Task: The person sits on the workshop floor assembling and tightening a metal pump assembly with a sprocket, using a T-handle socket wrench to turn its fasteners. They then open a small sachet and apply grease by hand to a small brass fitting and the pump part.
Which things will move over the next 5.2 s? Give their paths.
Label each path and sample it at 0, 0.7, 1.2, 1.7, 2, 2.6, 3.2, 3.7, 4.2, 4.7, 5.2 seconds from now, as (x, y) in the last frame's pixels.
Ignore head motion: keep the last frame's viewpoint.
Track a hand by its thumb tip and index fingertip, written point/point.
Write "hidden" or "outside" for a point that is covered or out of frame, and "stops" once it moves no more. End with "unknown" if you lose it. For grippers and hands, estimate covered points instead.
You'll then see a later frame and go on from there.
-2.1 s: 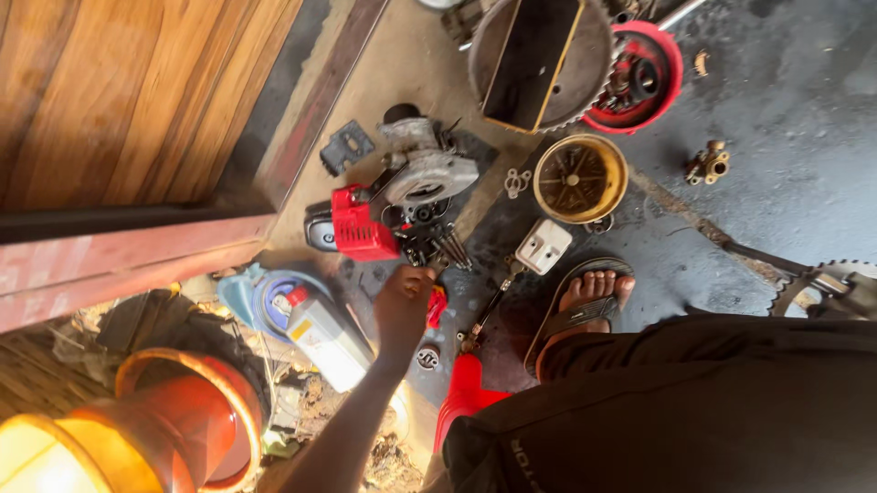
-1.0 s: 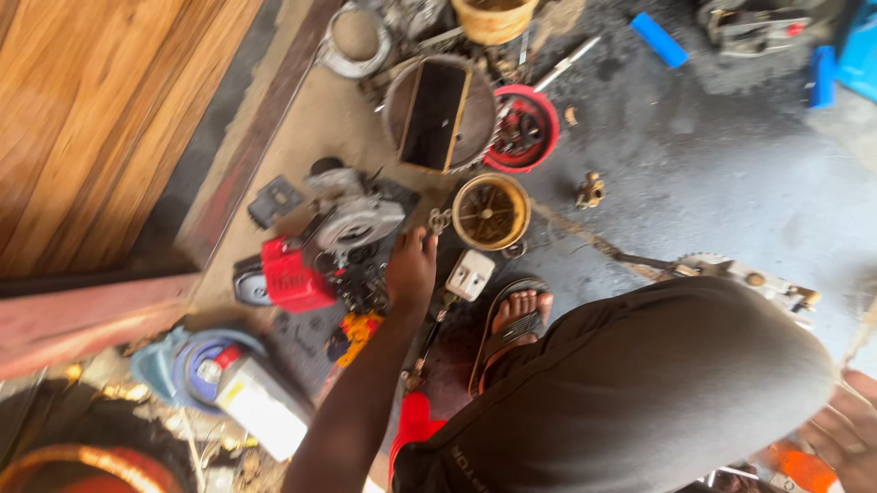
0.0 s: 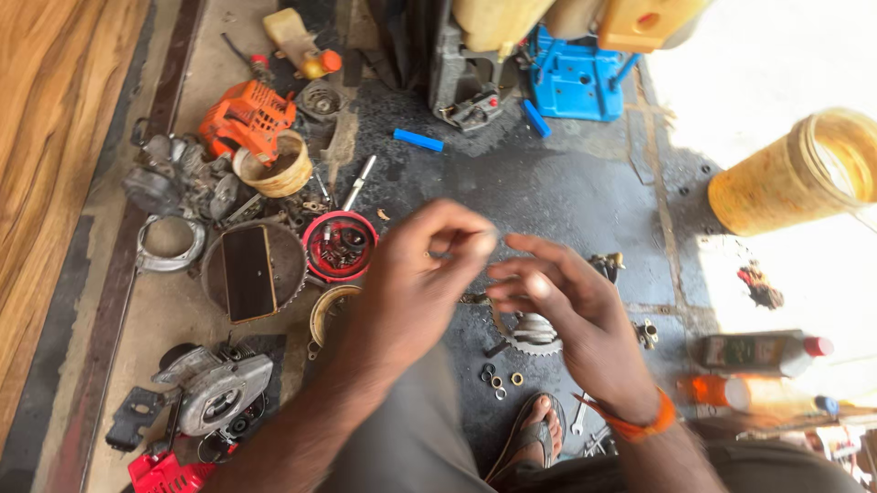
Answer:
silver metal gasket: (355, 317) (467, 237) hidden hidden hidden hidden hidden hidden (536, 251) hidden hidden
small brass fitting: (423, 262) (423, 262) (423, 262) (423, 262) (429, 265) (440, 269) (459, 266) (482, 263) (515, 258) (523, 348) (418, 284)
left hand: (485, 242)/(481, 237) (459, 206)/(456, 210) (424, 161)/(400, 141) (431, 210)/(422, 190) (449, 155)/(434, 148) (369, 121)/(342, 132) (408, 120)/(396, 130) (423, 142)/(413, 143) (509, 223)/(513, 228) (552, 352)/(543, 329) (451, 285)/(454, 280)
right hand: (533, 281)/(512, 251) (497, 225)/(464, 223) (460, 232)/(455, 227) unknown

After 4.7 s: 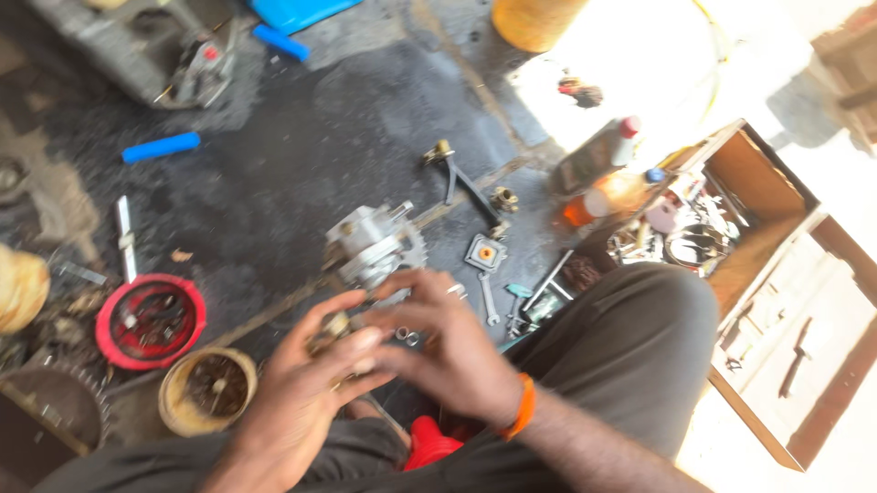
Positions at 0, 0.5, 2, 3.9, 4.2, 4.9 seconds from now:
small brass fitting: (337, 342) (239, 328) hidden hidden (511, 278) (361, 419)
red and white grease sachet: hidden hidden (721, 175) (679, 215) (579, 206) (441, 297)
small white sachet cap: hidden hidden (737, 159) (670, 181) (591, 139) (463, 242)
left hand: (360, 333)/(361, 298) (256, 308)/(265, 295) unknown
right hand: (369, 365)/(367, 322) (636, 263)/(651, 210) (551, 301)/(525, 302) (692, 235)/(685, 223) (589, 241)/(581, 212) (447, 354)/(430, 330)

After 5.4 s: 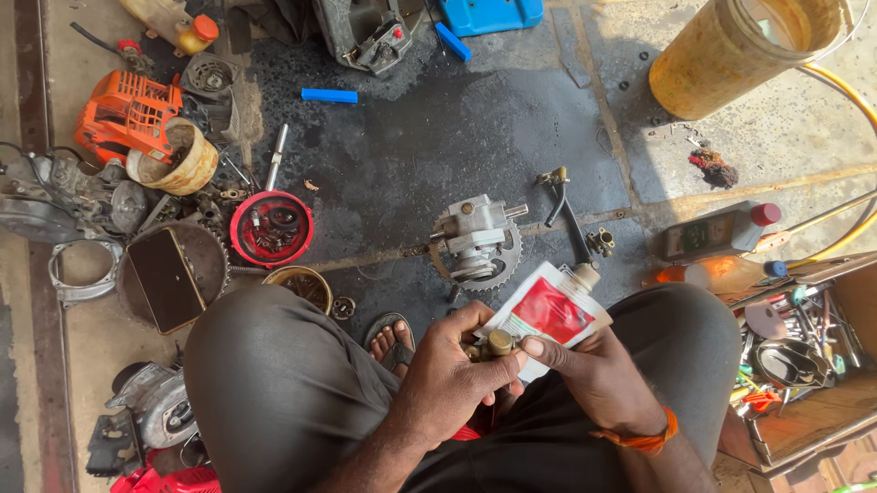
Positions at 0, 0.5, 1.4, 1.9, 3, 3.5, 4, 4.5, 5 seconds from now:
small brass fitting: (491, 345) (504, 349) (453, 345) (476, 343) (457, 296) (463, 301) (466, 309) (455, 275) (471, 276)
red and white grease sachet: (548, 315) (554, 313) (504, 316) (505, 334) (474, 321) (484, 318) (487, 326) (492, 282) (502, 273)
small white sachet cap: (585, 277) (585, 272) (540, 288) (524, 306) (512, 299) (519, 294) (516, 304) hidden hidden
left hand: (521, 355)/(512, 343) (535, 360)/(527, 341) (477, 348)/(463, 310) (507, 350)/(491, 339) (475, 320)/(469, 304) (481, 323)/(470, 309) (482, 329)/(470, 316) (485, 287)/(474, 277) (501, 280)/(494, 267)
right hand: (535, 343)/(523, 328) (542, 325)/(524, 305) (518, 333)/(513, 319) (507, 351)/(500, 337) (519, 309)/(503, 289) (529, 300)/(511, 292) (522, 307)/(518, 303) (541, 283)/(526, 260) (512, 292)/(517, 265)

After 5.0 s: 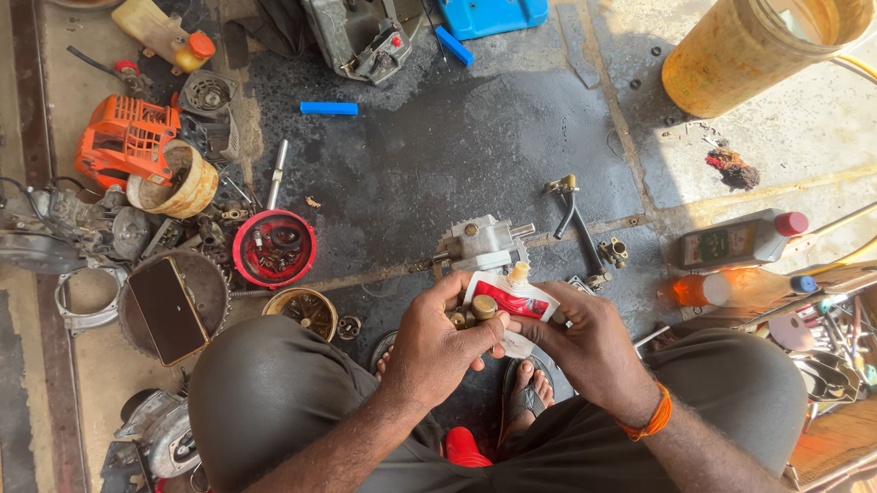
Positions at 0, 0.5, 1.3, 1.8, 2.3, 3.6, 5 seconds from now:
small brass fitting: (474, 311) (476, 312) (478, 315) (467, 317) (461, 313) hidden (433, 293)
red and white grease sachet: (507, 305) (508, 305) (510, 310) (486, 298) (476, 297) (394, 268) (375, 276)
left hand: (505, 316)/(498, 300) (501, 323)/(494, 304) (503, 325)/(492, 310) (482, 329)/(470, 294) (477, 326)/(462, 292) (405, 257)/(390, 258) (438, 281)/(420, 241)
right hand: (518, 325)/(523, 293) (511, 326)/(524, 296) (514, 332)/(526, 306) (555, 333)/(541, 246) (549, 349)/(513, 281) (465, 362)/(441, 333) (495, 382)/(465, 274)

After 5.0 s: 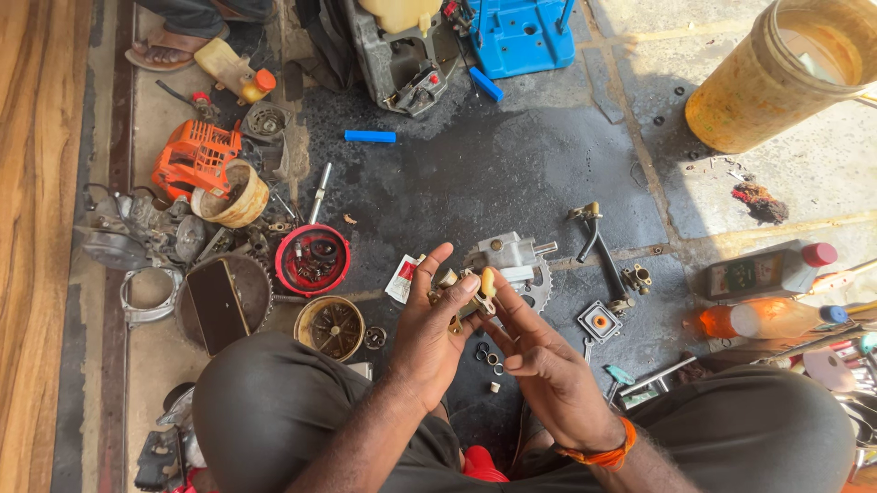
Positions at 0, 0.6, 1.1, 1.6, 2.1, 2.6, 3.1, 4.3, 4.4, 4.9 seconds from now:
silver metal gasket: hidden hidden hidden hidden hidden (495, 353) hidden (496, 377) (496, 376) (495, 362)
small brass fitting: (460, 294) (449, 294) (466, 318) (467, 332) (475, 332) (471, 326) (484, 330) (484, 344) (481, 344) (477, 333)
left hand: (466, 282)/(450, 249) (471, 287)/(435, 241) (488, 316)/(466, 259) (489, 333)/(486, 282) (488, 325)/(496, 278) (488, 319)/(489, 274) (513, 334)/(481, 267) (507, 344)/(512, 305) (499, 338)/(508, 306) (493, 324)/(488, 293)
right hand: (515, 374)/(491, 277) (512, 371)/(477, 292) (526, 403)/(477, 335) (536, 434)/(484, 358) (539, 400)/(524, 328) (545, 400)/(523, 337) (556, 403)/(507, 344) (586, 452)/(528, 381) (588, 444)/(534, 369) (533, 440)/(505, 356)

